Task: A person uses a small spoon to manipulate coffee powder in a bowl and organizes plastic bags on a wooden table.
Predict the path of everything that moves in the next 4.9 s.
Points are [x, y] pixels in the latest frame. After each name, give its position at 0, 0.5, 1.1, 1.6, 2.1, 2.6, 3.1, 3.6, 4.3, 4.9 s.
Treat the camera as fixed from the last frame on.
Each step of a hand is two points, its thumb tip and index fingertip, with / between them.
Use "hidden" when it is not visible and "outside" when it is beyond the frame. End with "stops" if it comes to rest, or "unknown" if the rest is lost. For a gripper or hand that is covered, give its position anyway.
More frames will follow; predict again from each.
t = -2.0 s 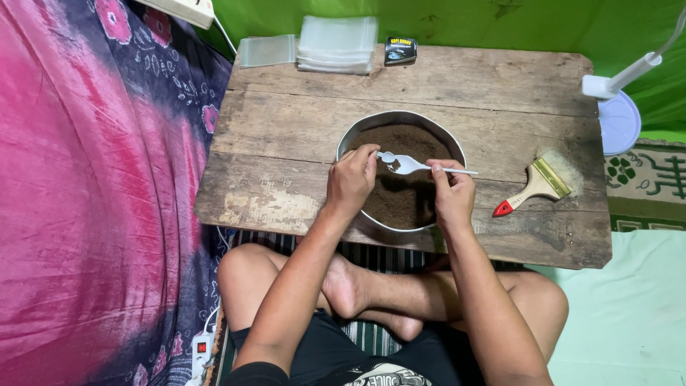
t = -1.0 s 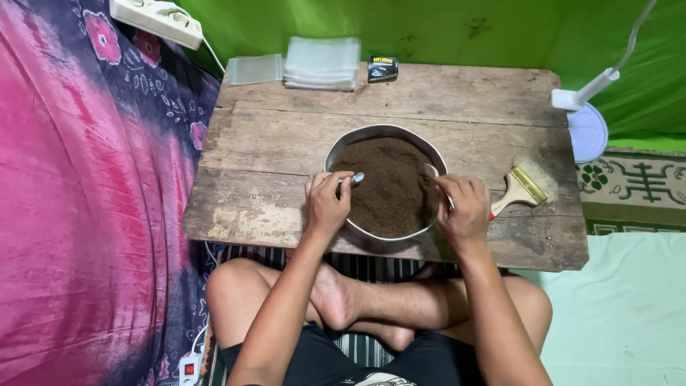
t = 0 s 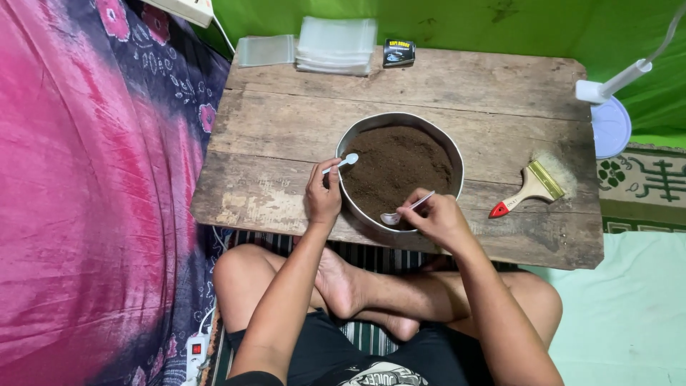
large white plastic spoon: [407, 209] [407, 179] [415, 207] [432, 196] [429, 175] [420, 176] [423, 178] [437, 191] stops
small white measuring spoon: [342, 163] [342, 165] [341, 166] [342, 165] [357, 162] [385, 168] [385, 167] [387, 184] [403, 193] [403, 194]
left hand: [335, 167]/[340, 162] [336, 168]/[341, 163] [335, 168]/[340, 164] [335, 168]/[341, 163] [354, 164]/[361, 161] [388, 170]/[389, 166] [387, 168]/[388, 166] [388, 184]/[394, 180] [406, 198]/[407, 194] [406, 194]/[410, 191]
right hand: [404, 215]/[407, 213] [402, 179]/[409, 177] [410, 211]/[416, 208] [428, 200]/[432, 196] [427, 178]/[429, 175] [417, 180]/[420, 176] [420, 181]/[423, 178] [439, 192]/[442, 190] stops

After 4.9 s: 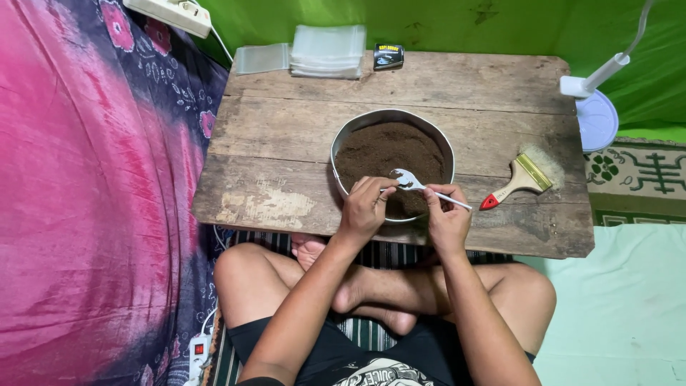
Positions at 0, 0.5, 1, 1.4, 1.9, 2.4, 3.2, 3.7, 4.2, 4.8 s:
large white plastic spoon: [428, 189] [429, 190] [418, 189] [426, 171] [389, 197] [403, 126] [438, 151] [423, 165] [430, 168] [430, 175]
small white measuring spoon: [391, 188] [387, 183] [363, 167] [347, 157] [337, 157] [336, 155] [338, 157] stops
left hand: [394, 188]/[398, 185] [387, 185]/[390, 184] [370, 172]/[372, 171] [344, 164]/[351, 159] [330, 169]/[341, 158] stops
right hand: [426, 189]/[430, 188] [427, 190]/[431, 189] [415, 192]/[410, 188] [422, 173]/[423, 171] [388, 196]/[391, 199] [405, 131]/[405, 128] [438, 155]/[440, 152] [420, 166]/[425, 167] [425, 175]/[426, 171] [428, 188]/[432, 189]

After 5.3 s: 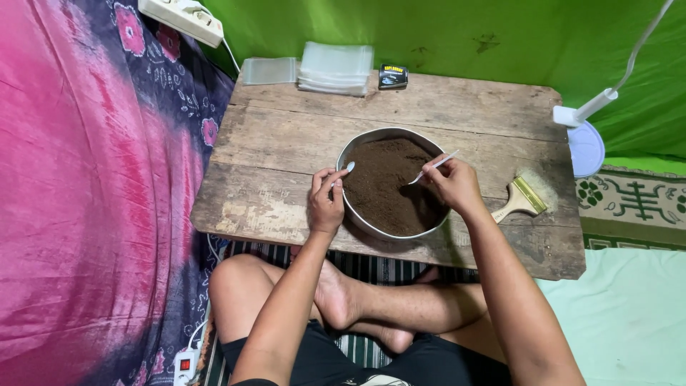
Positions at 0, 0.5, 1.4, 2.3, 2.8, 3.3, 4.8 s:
large white plastic spoon: [430, 169] [412, 217] [447, 184] [440, 173] [386, 216] [412, 189] [444, 187]
right hand: [426, 171]/[424, 171] [410, 225]/[411, 220] [445, 187]/[444, 183] [439, 175]/[440, 172] [381, 218]/[386, 219] [407, 188]/[412, 190] [447, 187]/[446, 186]

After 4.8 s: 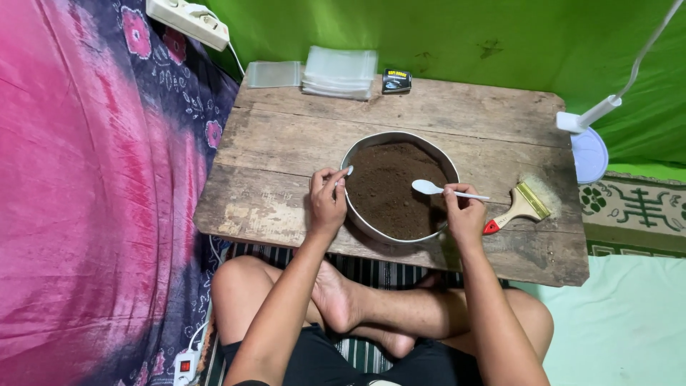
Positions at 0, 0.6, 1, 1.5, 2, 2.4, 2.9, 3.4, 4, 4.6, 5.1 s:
large white plastic spoon: [446, 191] [436, 205] [429, 207] [443, 205] stops
small white measuring spoon: [345, 175] [385, 197] [393, 201] [395, 189] [394, 192] [396, 193] [399, 192] [400, 194] [393, 189] stops
left hand: [341, 181]/[348, 170] [383, 194]/[387, 191] [393, 197]/[394, 196] [393, 188]/[398, 185] [383, 191]/[396, 189] [386, 191]/[396, 189] [391, 191]/[397, 189] [403, 199]/[404, 194] [399, 195]/[395, 189] stops
right hand: [448, 191]/[447, 190] [435, 206]/[434, 203] [427, 208]/[426, 206] [446, 205]/[443, 202] [449, 204]/[447, 202] [447, 206]/[445, 205] stops

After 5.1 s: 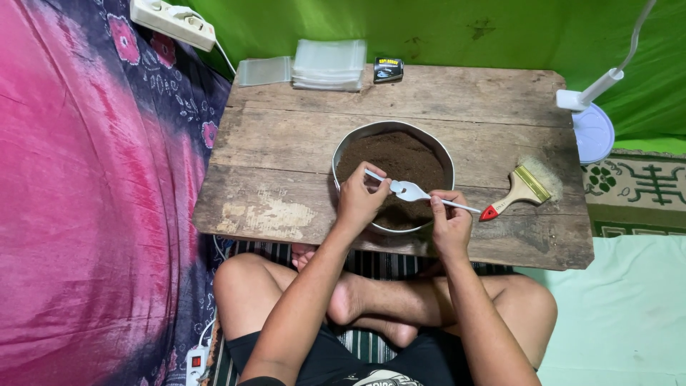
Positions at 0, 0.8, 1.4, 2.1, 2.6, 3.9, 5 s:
large white plastic spoon: [433, 197] [429, 199] [428, 200] [428, 198] [429, 200] [431, 176] [427, 178]
small white measuring spoon: [384, 180] [388, 185] [392, 187] [386, 181] [389, 186] [353, 170] [353, 173]
left hand: [386, 184]/[382, 178] [390, 188]/[386, 182] [394, 189]/[391, 184] [388, 183]/[384, 179] [390, 186]/[387, 181] [352, 167]/[356, 165] [351, 173]/[357, 171]
right hand: [434, 196]/[433, 195] [429, 197]/[427, 196] [428, 198]/[427, 197] [432, 196]/[428, 196] [430, 198]/[428, 197] [428, 178]/[425, 176] [428, 182]/[426, 179]

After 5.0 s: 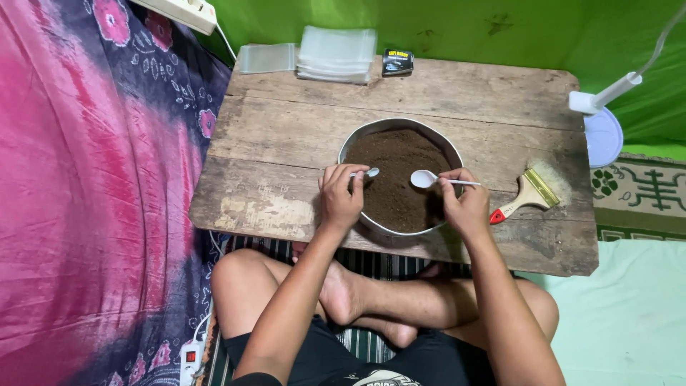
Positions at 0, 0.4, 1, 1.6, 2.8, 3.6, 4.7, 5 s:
large white plastic spoon: [442, 180] [441, 187] [448, 188] [446, 192] [444, 194] [439, 196] [424, 141] [387, 130]
small white measuring spoon: [364, 173] [397, 183] [399, 177] [399, 182] [394, 183] [371, 170] [353, 163] [350, 164]
left hand: [362, 172]/[369, 170] [395, 183]/[400, 181] [394, 175]/[405, 176] [399, 186]/[397, 182] [392, 183]/[391, 182] [371, 172]/[371, 168] [348, 167]/[357, 161] [346, 167]/[354, 162]
right hand: [442, 185]/[441, 181] [441, 189]/[439, 186] [451, 187]/[447, 184] [447, 191]/[444, 188] [447, 192]/[443, 190] [431, 197]/[430, 192] [424, 145]/[421, 138] [388, 135]/[384, 131]

